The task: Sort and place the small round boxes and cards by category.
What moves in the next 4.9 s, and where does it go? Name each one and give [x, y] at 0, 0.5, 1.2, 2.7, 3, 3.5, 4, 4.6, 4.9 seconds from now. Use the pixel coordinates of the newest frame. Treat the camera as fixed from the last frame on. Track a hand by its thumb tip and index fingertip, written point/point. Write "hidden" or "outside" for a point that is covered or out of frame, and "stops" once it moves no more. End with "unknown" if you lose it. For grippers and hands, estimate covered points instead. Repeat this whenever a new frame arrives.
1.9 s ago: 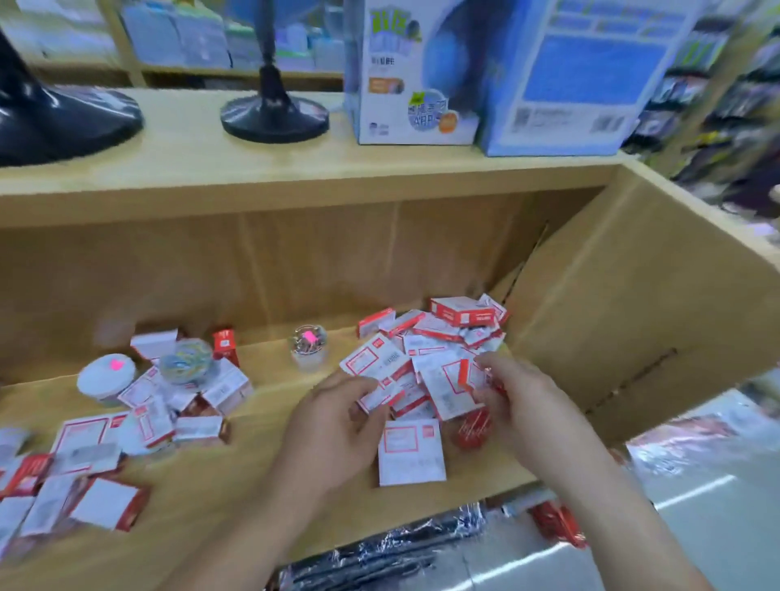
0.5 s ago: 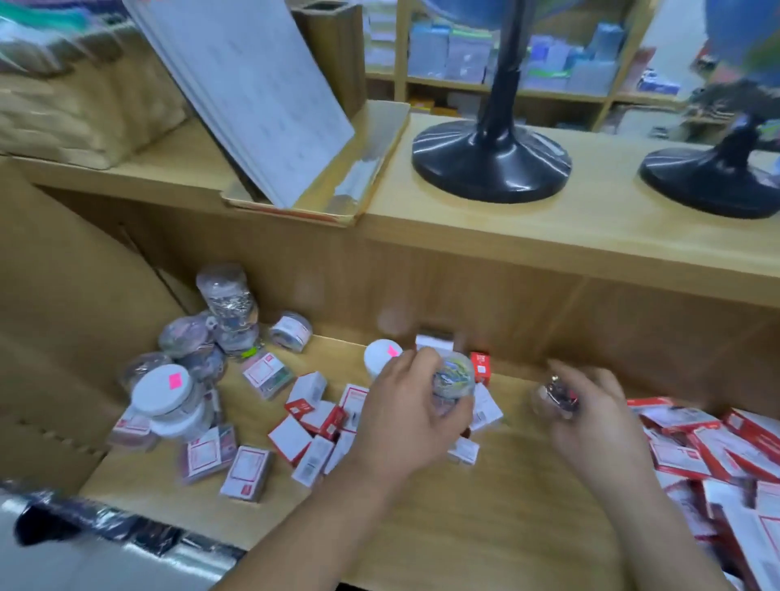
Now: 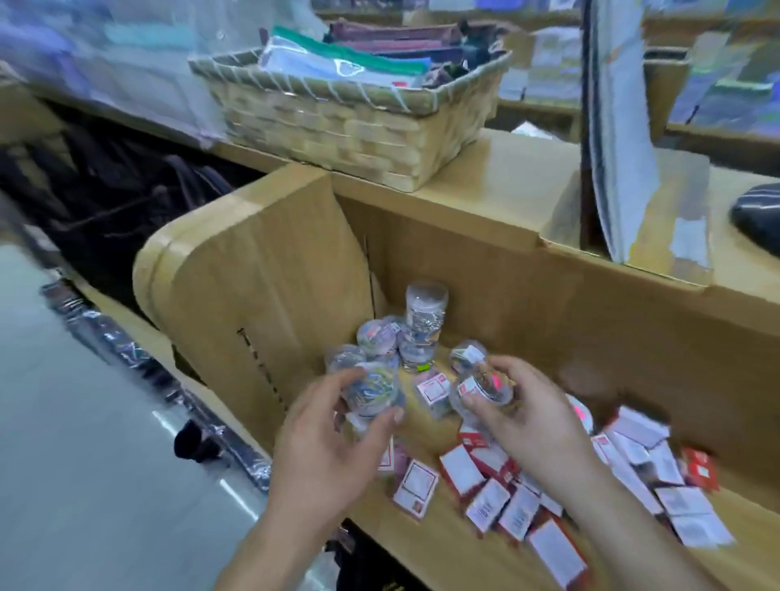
clear tub of colored paper clips: [372, 389] [376, 319] stops
clear tub of metal pins with pink sticker: [485, 389] [460, 367] [443, 370] stops
round tub with plain white lid: [608, 516] [608, 516] [608, 516] [608, 516] [608, 516] [608, 516] [608, 516] [608, 515] [593, 505]
small red-and-white box with framed label: [417, 487] [417, 487] [420, 495] outside outside outside stops
small red-and-white box with barcode: [487, 504] [487, 504] [487, 504] outside outside outside stops
small red-and-white box with barcode: [519, 513] [519, 513] [514, 510] outside outside hidden hidden hidden hidden
small red box with plain white face: [558, 552] [558, 552] [558, 552] [558, 552] [558, 552] [558, 552] [570, 568] [582, 584] [582, 584]
small red box with plain white face: [668, 562] [668, 562] [668, 562] [668, 562] [668, 562] [668, 562] [667, 574] outside outside
left hand: [396, 416]/[371, 380] [379, 339]/[371, 322] [434, 523]/[434, 492] outside outside outside outside/[566, 546] [633, 546]/[621, 494] [608, 536]/[611, 479]
right hand: [465, 399]/[479, 366] [442, 380]/[452, 349] [502, 531]/[513, 494] outside outside outside outside/[678, 574] outside/[709, 580] [669, 532]/[691, 490]

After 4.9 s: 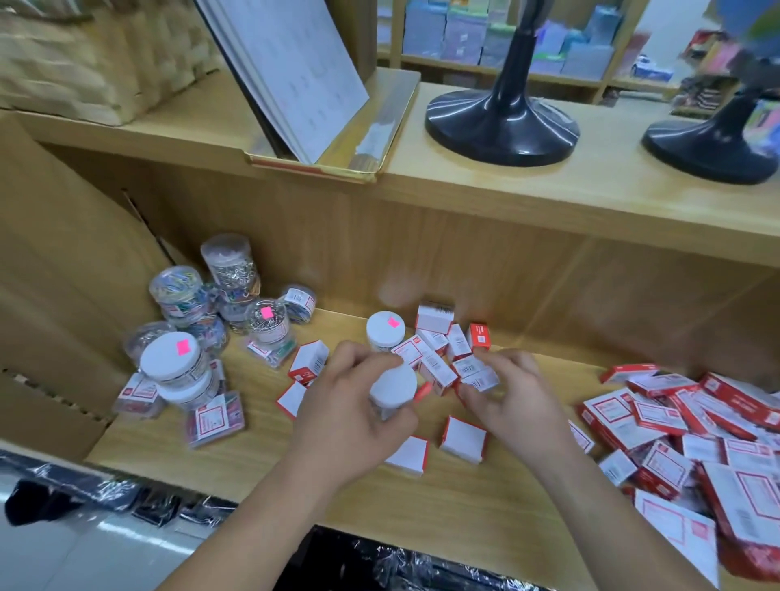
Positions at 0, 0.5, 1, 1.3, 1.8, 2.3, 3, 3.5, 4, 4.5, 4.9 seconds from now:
round tub with plain white lid: [394, 389] [355, 415] [262, 401] [255, 369] [245, 366] stops
small red box with plain white face: [408, 455] [408, 455] [408, 455] [408, 455] [408, 455] [408, 455] [409, 460] [309, 457] [293, 446] [276, 435] [276, 435]
small red box with plain white face: [464, 440] [464, 440] [464, 440] [464, 440] [464, 440] [461, 440] [457, 440] [429, 470] [343, 446] [349, 460] [328, 453]
pair of small red-and-white barcode boxes: [477, 373] [487, 373] [341, 318] [317, 317] stops
slim red-and-white staple box: [428, 404] [428, 404] [428, 404] [428, 404] [428, 404] [428, 404] [428, 404] [428, 404] [416, 424] [422, 444] [452, 404]
left hand: [403, 407]/[402, 363] [375, 432]/[362, 390] [286, 412]/[263, 382] [260, 379]/[255, 350] [331, 401]/[327, 348] [335, 432]/[335, 398] [395, 479]/[415, 448] [306, 485]/[299, 460] [311, 452]/[316, 425] [345, 479]/[356, 450] [391, 428]/[383, 393]
right hand: [462, 390]/[474, 355] [466, 376]/[480, 367] [317, 332]/[331, 310] [300, 328]/[306, 306] [343, 403]/[342, 374] [357, 414]/[361, 389] [431, 460]/[429, 403] [411, 485]/[408, 454] [391, 433]/[390, 413] [415, 462]/[416, 433] [440, 423]/[450, 412]

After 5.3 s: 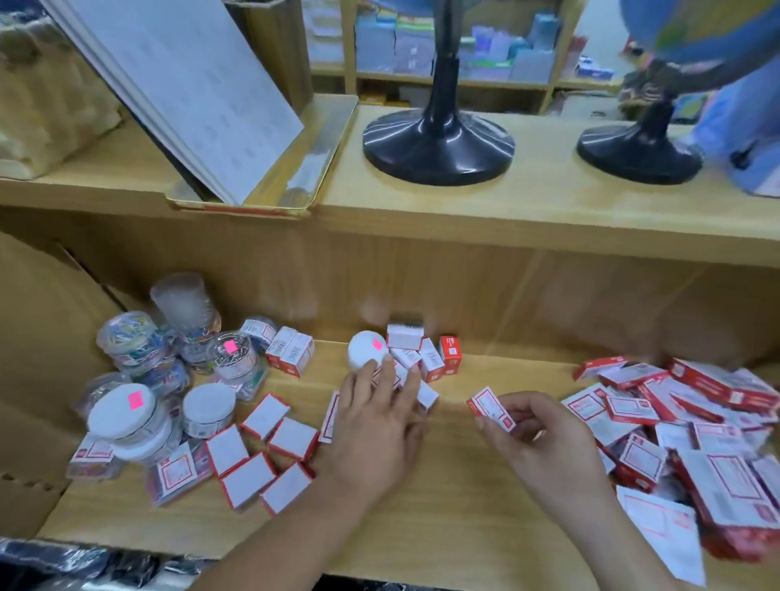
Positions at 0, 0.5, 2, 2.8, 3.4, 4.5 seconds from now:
white-lidded tub with pink sticker: [368, 351] [326, 350] stops
slim red-and-white staple box: [491, 409] [484, 396] [492, 406] [630, 413] hidden hidden
wide red-and-white box with staple picture: [333, 418] [333, 418] [333, 418] [333, 418] [333, 418] [335, 402]
left hand: [421, 425]/[410, 374] [422, 442]/[418, 384] [451, 448]/[447, 400] [498, 412]/[495, 384] [360, 507]/[367, 490] [344, 430]/[320, 388]
right hand: [479, 426]/[491, 414] [469, 410]/[483, 399] [479, 416]/[492, 409] [619, 424]/[653, 401] [403, 467]/[424, 403] [407, 377]/[426, 341]

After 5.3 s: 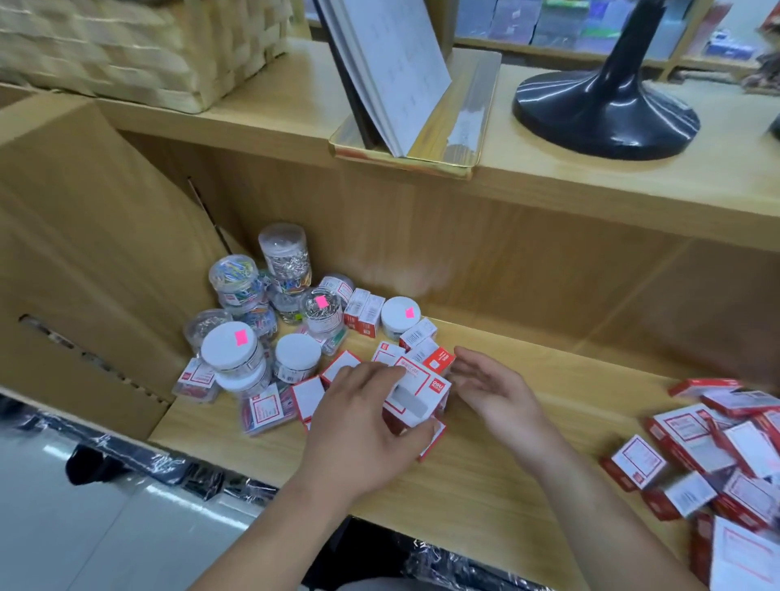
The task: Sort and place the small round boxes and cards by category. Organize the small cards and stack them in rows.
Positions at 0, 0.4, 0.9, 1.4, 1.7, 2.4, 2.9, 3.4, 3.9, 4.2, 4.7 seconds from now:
small red-and-white box with framed label: [635, 463] [635, 463] [635, 463] [635, 463] [635, 463] [635, 463] [635, 463] [635, 463] [624, 456] [568, 466] [568, 466]
small red-and-white box with barcode: [682, 496] [682, 496] [682, 496] [682, 496] [682, 496] [682, 496] [682, 496] [682, 496] [647, 497] stops
wide red-and-white box with staple picture: [414, 391] [495, 418] [615, 391] [625, 397] stops
small red-sided staple box: [439, 361] [434, 365] [449, 358] [449, 381] [477, 359] [438, 349] hidden hidden hidden hidden hidden
left hand: [431, 423]/[401, 377] [522, 460]/[494, 406] [459, 364]/[460, 355] [418, 371]/[440, 366] [429, 443]/[417, 426] [441, 399]/[441, 396] outside outside outside outside [720, 509]/[725, 457]
right hand: [455, 380]/[454, 351] [510, 407]/[510, 395] [615, 387]/[622, 369] [470, 369]/[463, 358] [488, 358]/[493, 354] [464, 374]/[464, 360] outside outside outside outside outside

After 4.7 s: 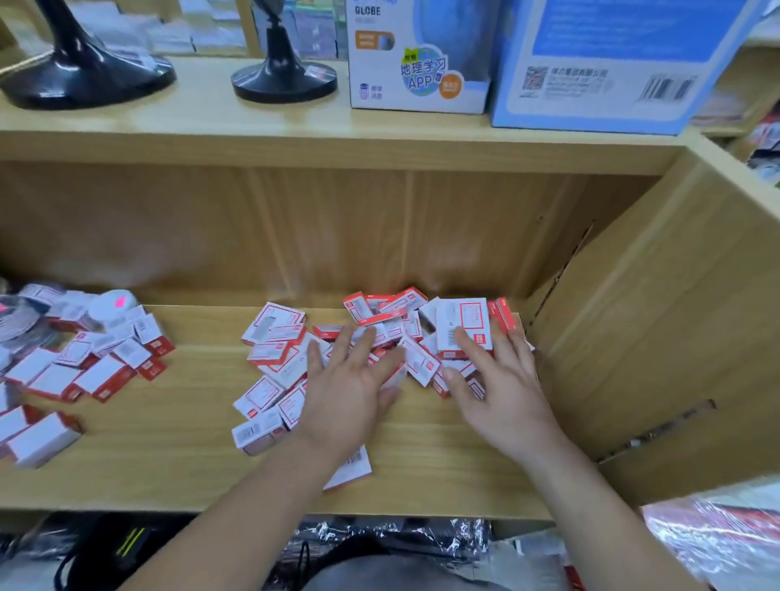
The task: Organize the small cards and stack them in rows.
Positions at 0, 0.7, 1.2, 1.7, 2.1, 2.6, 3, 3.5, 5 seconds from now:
thick red-and-white staple box: [463, 325] [431, 334] [432, 331] [402, 329] [425, 320] [458, 325] [451, 326] [458, 326] [484, 303]
left hand: [393, 402]/[394, 359] [375, 424]/[368, 394] [443, 357]/[445, 314] [408, 354]/[401, 298] [430, 347]/[424, 277] [433, 312]/[440, 302] [426, 308]/[435, 297] [408, 318]/[422, 294] [421, 321]/[427, 317]
right hand: [451, 369]/[459, 330] [411, 383]/[430, 333] [467, 333]/[476, 313] [436, 360]/[451, 331] [448, 318]/[450, 309] [484, 316]/[488, 290] [484, 323]/[482, 310] [481, 335]/[484, 304] [498, 316]/[500, 295]

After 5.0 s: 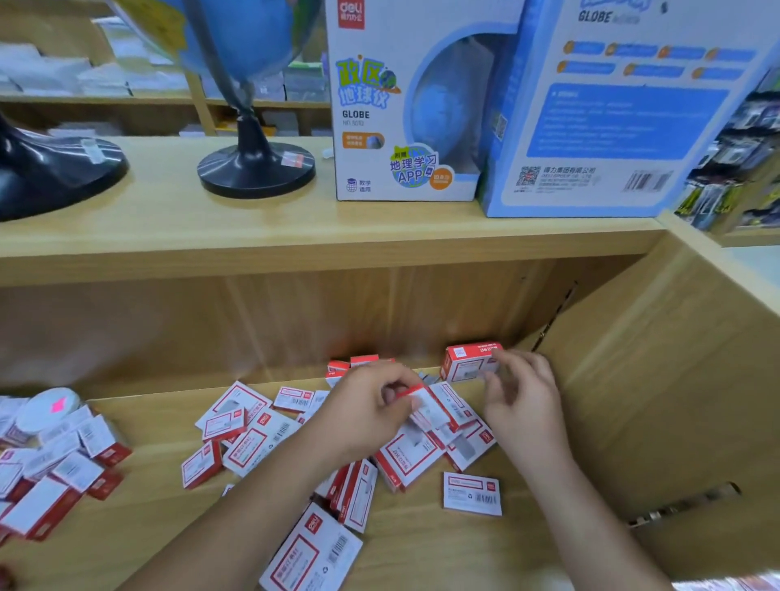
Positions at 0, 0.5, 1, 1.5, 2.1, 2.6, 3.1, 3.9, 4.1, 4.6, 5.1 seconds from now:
flat white staple box with barcode: [472, 494] [472, 494] [472, 494] [472, 494] [464, 514] stops
slim red-and-white staple box: [425, 408] [468, 393] [470, 403] [368, 382] [296, 398] stops
wide red-and-white box with staple picture: hidden hidden hidden hidden [474, 436] [507, 443] [479, 395] [476, 426] [476, 428] hidden hidden
small open box of staples: hidden hidden hidden [394, 402] [394, 402] hidden hidden [375, 385] [369, 396] [372, 396] [387, 415]
left hand: [417, 395]/[422, 389] [440, 389]/[444, 378] [437, 402]/[462, 410] [359, 383]/[368, 378] [413, 484]/[404, 440] [445, 473]/[440, 409] [425, 498]/[416, 427] [362, 436]/[395, 418] [364, 417]/[373, 368] [372, 394]/[376, 384] [408, 438]/[403, 405]
right hand: [492, 377]/[491, 355] [489, 409]/[488, 383] [483, 401]/[478, 375] [462, 433]/[467, 424] [462, 474]/[469, 425] [507, 472]/[511, 420] [490, 408]/[489, 368] [482, 430]/[483, 414] [483, 432]/[481, 418] [404, 390]/[400, 372] [428, 400]/[415, 394]

